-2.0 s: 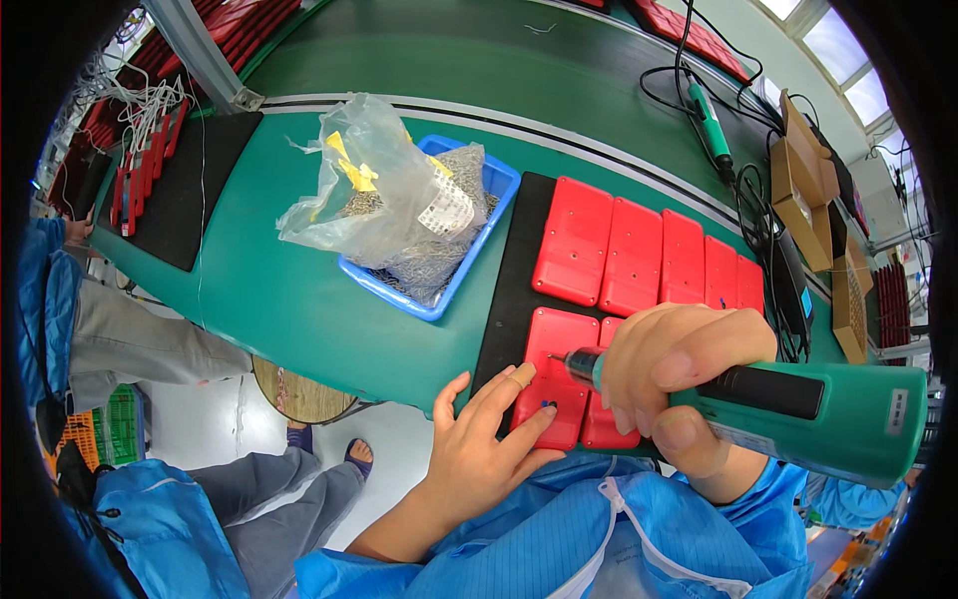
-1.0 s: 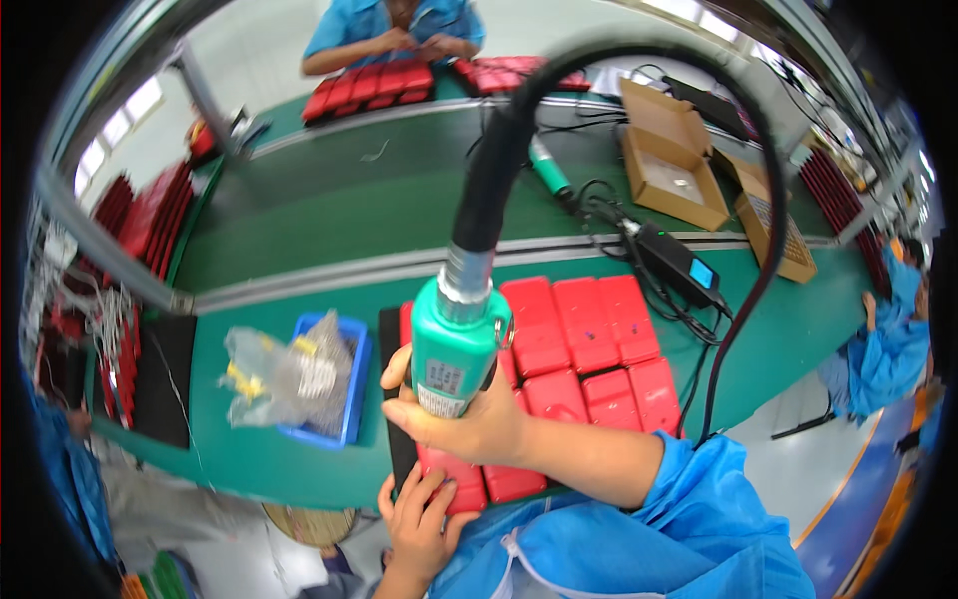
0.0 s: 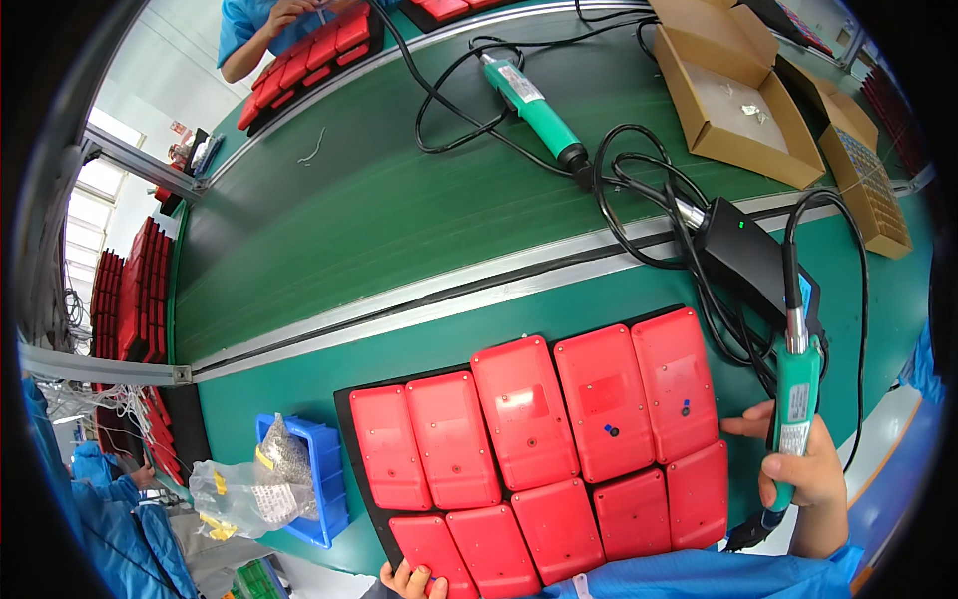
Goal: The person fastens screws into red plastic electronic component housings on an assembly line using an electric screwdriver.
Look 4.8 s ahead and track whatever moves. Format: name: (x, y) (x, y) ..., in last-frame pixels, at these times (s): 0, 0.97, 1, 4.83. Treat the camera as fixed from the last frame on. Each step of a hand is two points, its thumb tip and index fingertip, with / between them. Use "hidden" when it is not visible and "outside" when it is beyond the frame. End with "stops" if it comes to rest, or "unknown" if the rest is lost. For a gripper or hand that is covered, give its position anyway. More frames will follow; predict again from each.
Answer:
left hand: (480, 594)/(437, 578) (462, 595)/(447, 581) (459, 594)/(441, 578) (458, 552)/(388, 534)
right hand: (772, 464)/(755, 417) (758, 464)/(744, 430) (755, 465)/(742, 431) unknown

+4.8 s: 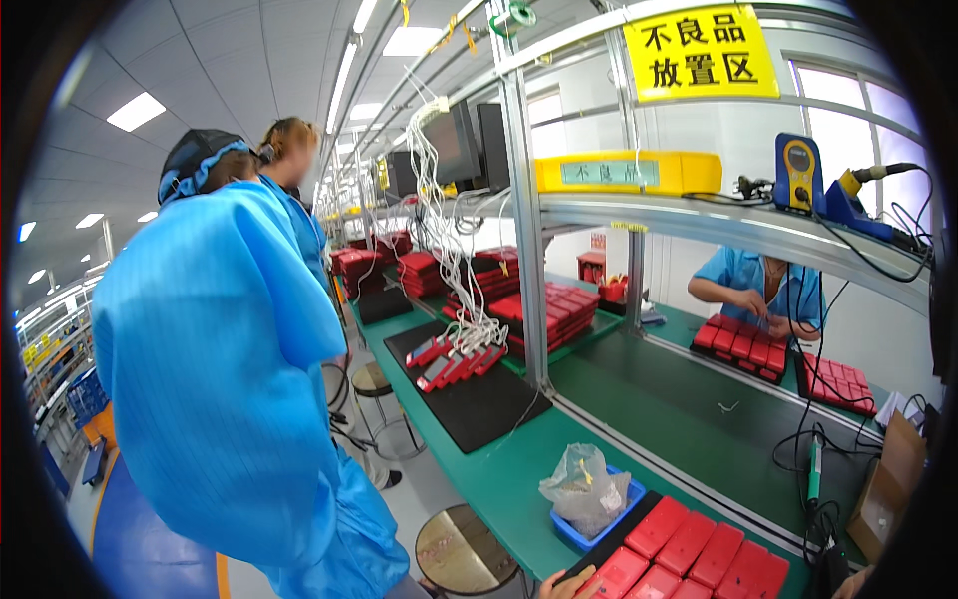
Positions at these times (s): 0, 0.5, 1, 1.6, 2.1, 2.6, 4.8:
left hand: outside/(599, 577) outside/(596, 582) outside/(599, 584) (536, 521)/(538, 505) (562, 488)/(579, 469) (577, 487)/(584, 474) unknown

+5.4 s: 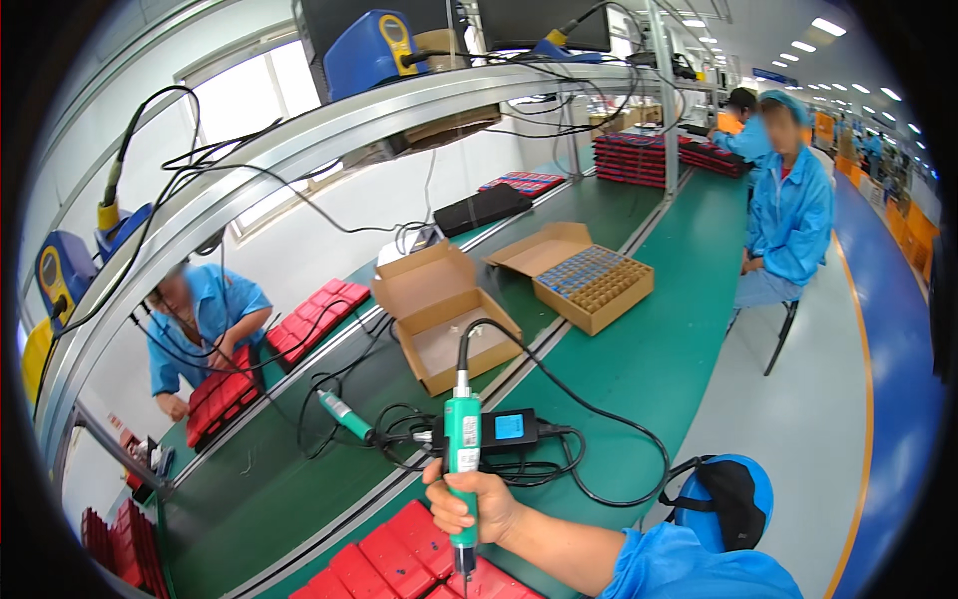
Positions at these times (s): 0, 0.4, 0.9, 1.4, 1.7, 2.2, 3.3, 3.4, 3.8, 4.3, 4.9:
green corded electric screwdriver: (463, 475) (482, 471) (481, 474) (462, 474) (455, 473) (454, 472) (450, 477) stops
left hand: outside outside (255, 561)/(248, 558) (416, 573)/(414, 571) (412, 575)/(410, 571) (390, 573)/(392, 562) (373, 572)/(379, 560) stops
right hand: (452, 479)/(430, 477) (483, 460)/(459, 460) (482, 451)/(458, 453) (446, 465)/(426, 465) (440, 468)/(426, 472) (439, 469)/(423, 476) (434, 478)/(420, 483) stops

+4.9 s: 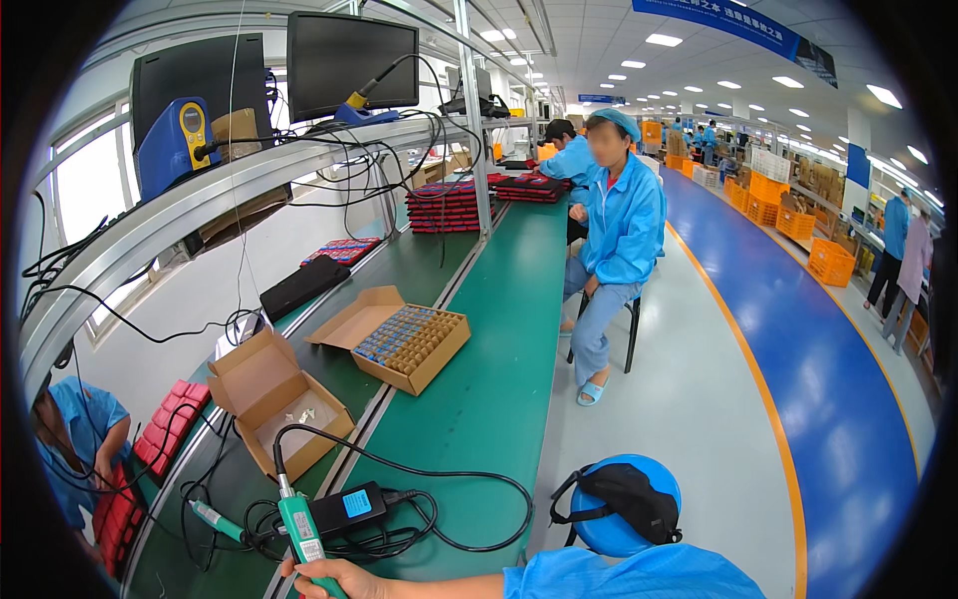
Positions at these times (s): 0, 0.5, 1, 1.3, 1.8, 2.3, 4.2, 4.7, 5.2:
green corded electric screwdriver: (311, 563) (310, 563) (316, 569) (334, 563) (330, 565) (320, 566) (308, 564) (313, 556) (327, 557)
right hand: (299, 567)/(289, 575) (297, 568)/(288, 576) (308, 572)/(288, 575) (330, 546)/(310, 550) (323, 553)/(304, 558) (305, 568)/(290, 571) (296, 560)/(287, 570) (299, 560)/(289, 570) (313, 560)/(294, 563)

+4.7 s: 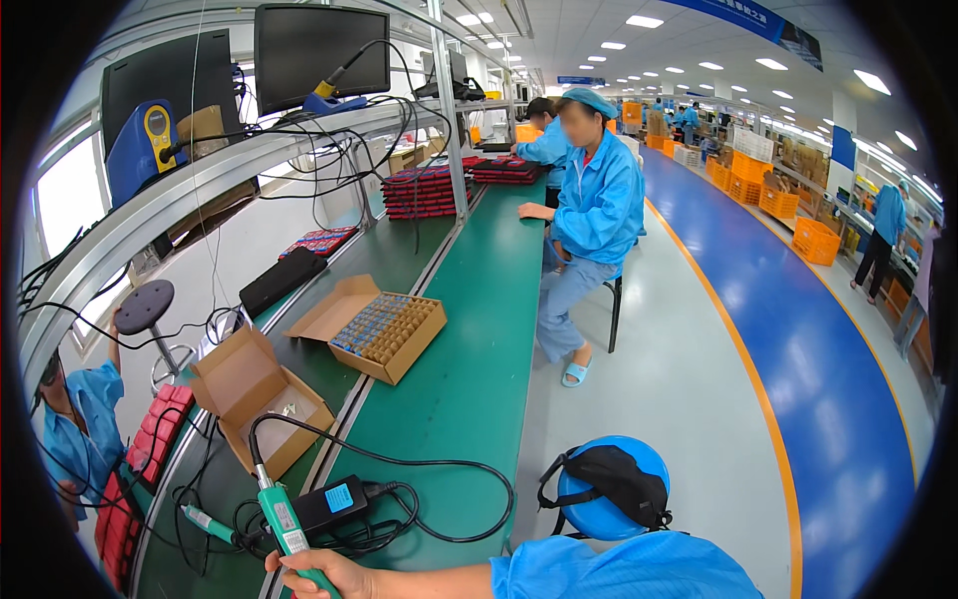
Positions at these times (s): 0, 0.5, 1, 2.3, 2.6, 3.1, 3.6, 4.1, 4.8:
green corded electric screwdriver: (296, 556) (310, 555) (314, 562) (289, 564) (305, 543) (300, 557) (291, 568) (301, 561) (303, 593)
right hand: (284, 560)/(275, 571) (297, 559)/(279, 564) (304, 557)/(287, 564) (285, 564)/(276, 574) (289, 556)/(279, 567) (287, 563)/(277, 573) (281, 569)/(274, 579) (301, 568)/(282, 569) (292, 579)/(285, 584)

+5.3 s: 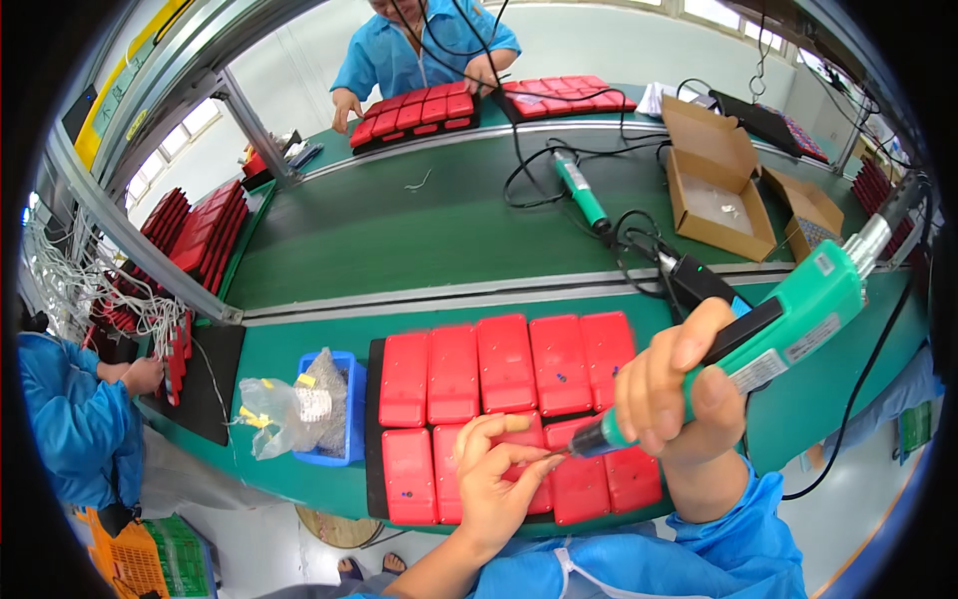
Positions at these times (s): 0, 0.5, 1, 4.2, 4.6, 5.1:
green corded electric screwdriver: (726, 359) (703, 300) (723, 229) hidden (762, 299) (760, 295)
left hand: (554, 460)/(540, 458) (534, 433)/(528, 438) (563, 437)/(551, 439) (539, 437)/(536, 426) (535, 448)/(510, 405) (440, 440)/(425, 410)
right hand: (712, 378)/(693, 347) (655, 363)/(636, 359) (685, 356)/(652, 355) (657, 349)/(620, 351) (735, 319)/(719, 293) (771, 273)/(752, 265)

